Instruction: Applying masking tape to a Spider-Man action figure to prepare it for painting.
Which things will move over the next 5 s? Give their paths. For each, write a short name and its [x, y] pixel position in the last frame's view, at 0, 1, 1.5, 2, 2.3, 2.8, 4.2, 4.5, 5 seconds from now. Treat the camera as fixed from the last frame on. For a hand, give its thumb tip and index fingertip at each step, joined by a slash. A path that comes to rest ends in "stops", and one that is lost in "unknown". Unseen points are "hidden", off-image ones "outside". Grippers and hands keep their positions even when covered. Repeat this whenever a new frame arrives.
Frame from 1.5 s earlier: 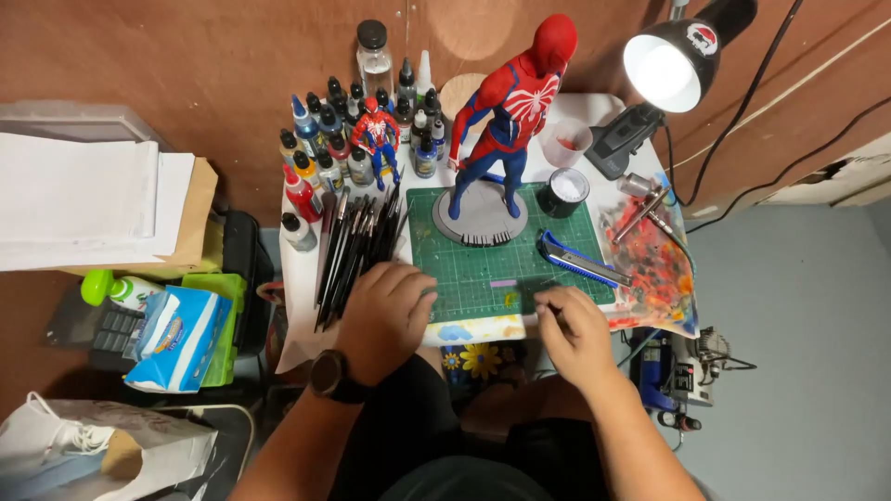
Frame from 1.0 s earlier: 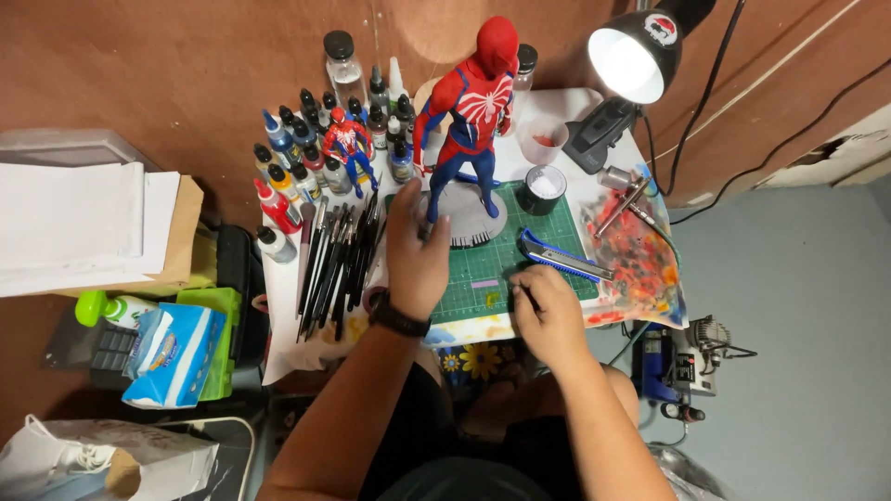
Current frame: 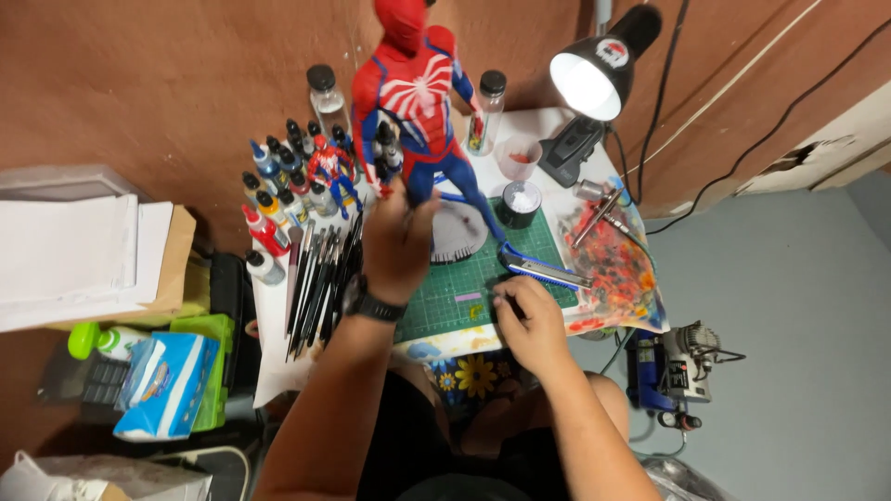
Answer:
large Spider-Man action figure: [425, 146] [570, 273] [508, 228] [502, 230] [453, 167] [433, 158] stops
left hand: [434, 194]/[432, 186] [549, 308]/[557, 316] [479, 277]/[499, 261] [480, 279]/[498, 260] [441, 217]/[459, 217] [433, 200]/[452, 191] [434, 201]/[445, 176] stops
right hand: [498, 298]/[494, 291] [527, 391]/[526, 372] [539, 348]/[508, 332] [537, 338]/[519, 313] [527, 293]/[520, 277] [477, 296]/[479, 291] [472, 292]/[479, 291] [483, 298]/[486, 296] [479, 297]/[485, 294]

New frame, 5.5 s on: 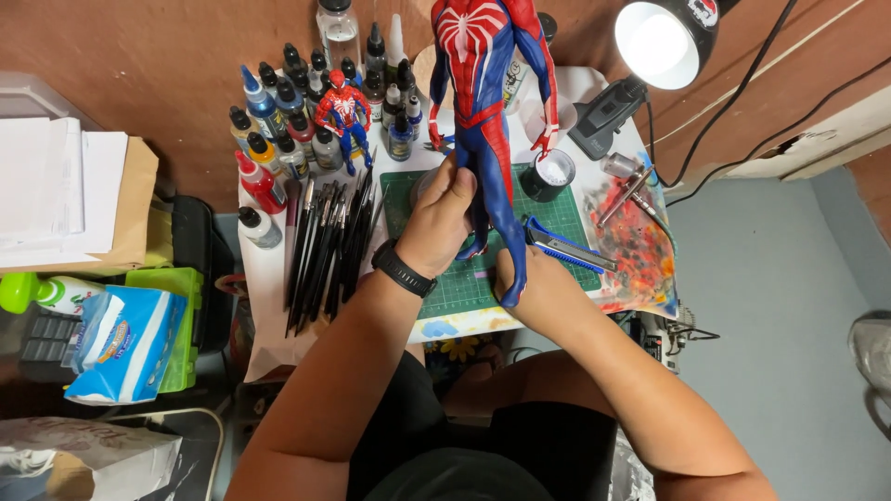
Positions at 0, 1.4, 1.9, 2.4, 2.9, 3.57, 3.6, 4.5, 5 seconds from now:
large Spider-Man action figure: [482, 125] [479, 117] [511, 118] [511, 117] [518, 120] [533, 131] [533, 131] [541, 141] [545, 144]
strip of purple masking tape: [483, 274] [489, 278] [522, 273] [510, 286] [494, 288] [473, 291] stops
left hand: [464, 169]/[479, 137] [459, 176]/[475, 154] [486, 177]/[511, 181] [479, 175]/[499, 198] [479, 175]/[495, 196] [498, 184]/[519, 169] [498, 184]/[518, 169] [501, 194]/[522, 176] [504, 196]/[526, 182]
right hand: [503, 280]/[510, 278] [497, 278]/[503, 283] [535, 269]/[532, 275] [514, 286]/[517, 288] [487, 287]/[493, 290] [480, 288]/[485, 287] [480, 288]/[485, 287] [475, 293]/[482, 294] [474, 291]/[479, 294]

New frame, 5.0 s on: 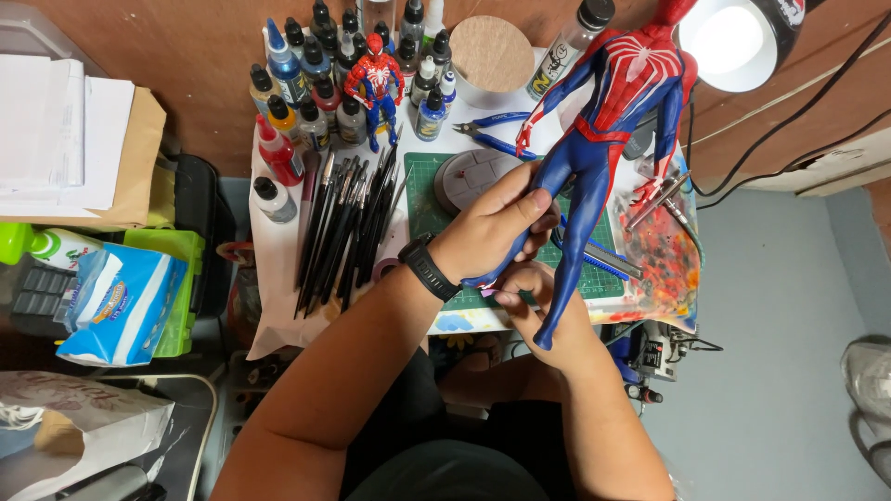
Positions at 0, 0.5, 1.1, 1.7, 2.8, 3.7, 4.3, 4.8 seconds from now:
left hand: [543, 193]/[567, 180] [545, 195]/[568, 174] [543, 196]/[567, 174] [542, 195]/[565, 174] [542, 194]/[567, 175] [544, 196]/[568, 174] [534, 187]/[559, 158] [532, 188]/[556, 162]
right hand: [498, 291]/[503, 294] [497, 290]/[503, 295] [496, 288]/[503, 294] [497, 290]/[503, 294] [494, 289]/[500, 293] [488, 291]/[501, 293] [494, 286]/[513, 278] [505, 283]/[509, 278]

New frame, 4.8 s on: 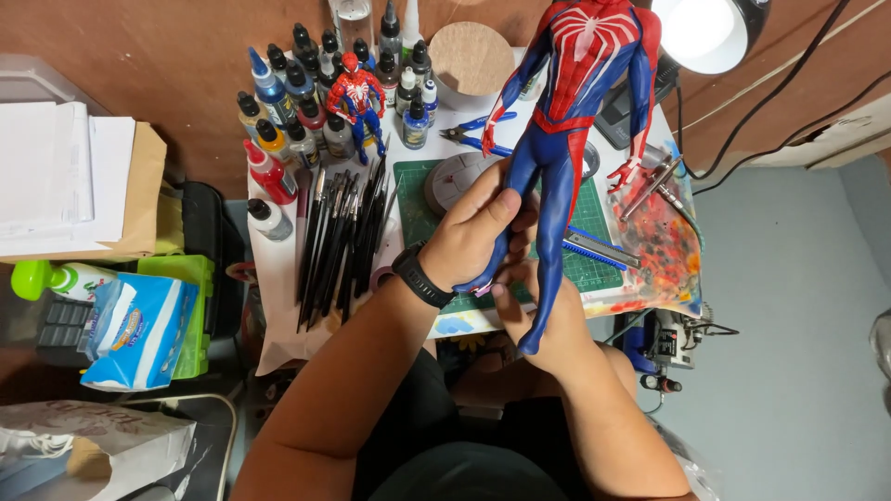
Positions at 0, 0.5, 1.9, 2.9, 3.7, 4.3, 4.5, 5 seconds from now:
large Spider-Man action figure: [560, 134] [560, 135] [547, 131] [512, 102] [497, 106] [478, 149] [482, 162] [483, 182]
strip of purple masking tape: [483, 291] [481, 292] [478, 294] hidden hidden [531, 318] [535, 320] [535, 343]
left hand: [513, 188]/[536, 161] [513, 189]/[536, 165] [501, 184]/[523, 170] [492, 168]/[506, 141] [480, 179]/[518, 176] [505, 232]/[529, 195] [509, 244]/[540, 205] [516, 277]/[550, 230]
right hand: [496, 283]/[499, 278] [495, 280]/[500, 276] [497, 264]/[498, 270] [488, 280]/[514, 260] [495, 304]/[539, 281] [523, 333]/[572, 309] [552, 332]/[556, 309] [550, 330]/[551, 333]

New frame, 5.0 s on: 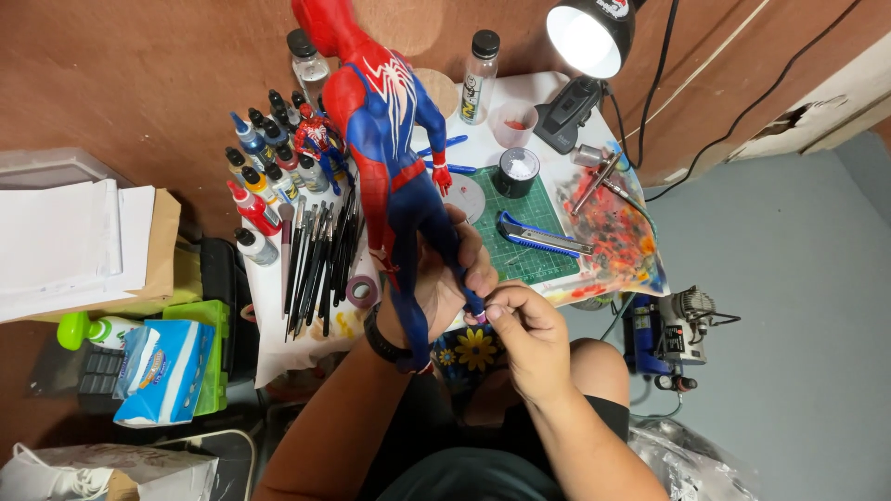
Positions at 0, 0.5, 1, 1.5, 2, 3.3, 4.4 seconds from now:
large Spider-Man action figure: [404, 184] [404, 185] [400, 176] [420, 186] [430, 176] [394, 155] [434, 204]
strip of purple masking tape: [477, 319] [479, 317] [481, 308] [487, 301] [487, 303] hidden hidden
left hand: [432, 253]/[461, 215] [432, 255]/[459, 216] [425, 242]/[454, 208] [445, 238]/[462, 210] [443, 223]/[466, 221] [432, 219]/[438, 201] [434, 257]/[424, 242]
right hand: [489, 305]/[489, 308] [482, 304]/[484, 307] [483, 312]/[495, 284] [482, 310]/[511, 289] [488, 312]/[508, 289] [501, 305]/[520, 281] [473, 310]/[477, 284]

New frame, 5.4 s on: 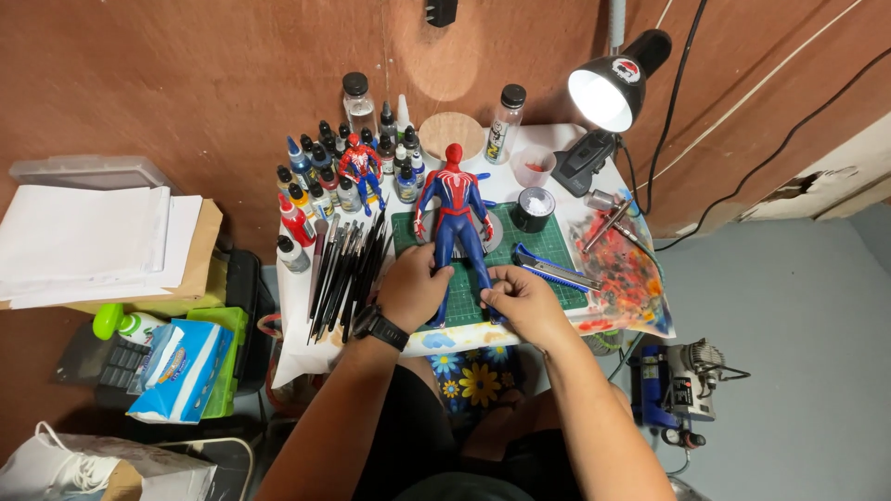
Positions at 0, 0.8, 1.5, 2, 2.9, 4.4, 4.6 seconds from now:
roll of purple masking tape: [381, 302] [381, 302] [381, 302] [381, 302] [464, 385] [531, 413] [528, 423]
left hand: [450, 268]/[433, 249] [454, 268]/[439, 250] [444, 267]/[432, 249] [378, 319]/[380, 306] [450, 387]/[459, 389] [523, 418]/[527, 420] [521, 419]/[507, 424]
right hand: [485, 292]/[483, 278] [485, 294]/[486, 278] [507, 281]/[503, 273] [509, 395]/[504, 384] [477, 404]/[482, 380] [548, 424]/[540, 399] [537, 444]/[530, 418]

